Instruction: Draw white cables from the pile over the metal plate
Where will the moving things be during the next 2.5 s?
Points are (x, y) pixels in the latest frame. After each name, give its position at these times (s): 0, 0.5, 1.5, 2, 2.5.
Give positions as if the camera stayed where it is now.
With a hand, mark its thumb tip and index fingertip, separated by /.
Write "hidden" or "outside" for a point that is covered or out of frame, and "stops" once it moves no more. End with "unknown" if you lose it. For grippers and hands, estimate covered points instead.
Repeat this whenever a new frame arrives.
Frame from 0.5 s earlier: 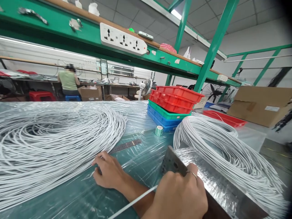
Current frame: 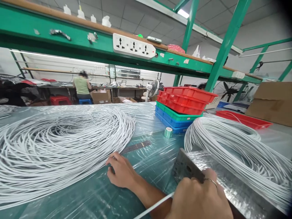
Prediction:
left hand: (215, 184)/(211, 190) (212, 182)/(206, 189) (211, 188)/(212, 191) stops

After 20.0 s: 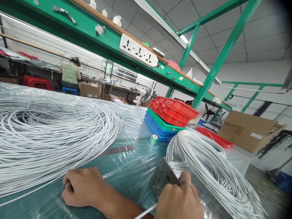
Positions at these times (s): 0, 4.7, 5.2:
right hand: (65, 191)/(66, 185) (83, 144)/(79, 133) (71, 185)/(57, 180)

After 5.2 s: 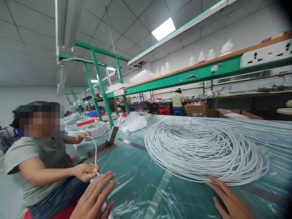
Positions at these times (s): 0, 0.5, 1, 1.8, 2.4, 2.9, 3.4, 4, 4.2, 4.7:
white cable: (96, 152) (147, 169) outside outside outside outside outside outside hidden hidden
right hand: (214, 195)/(202, 182) (219, 201)/(205, 187) (209, 197)/(204, 183) (210, 196)/(204, 180) (210, 196)/(205, 180) stops

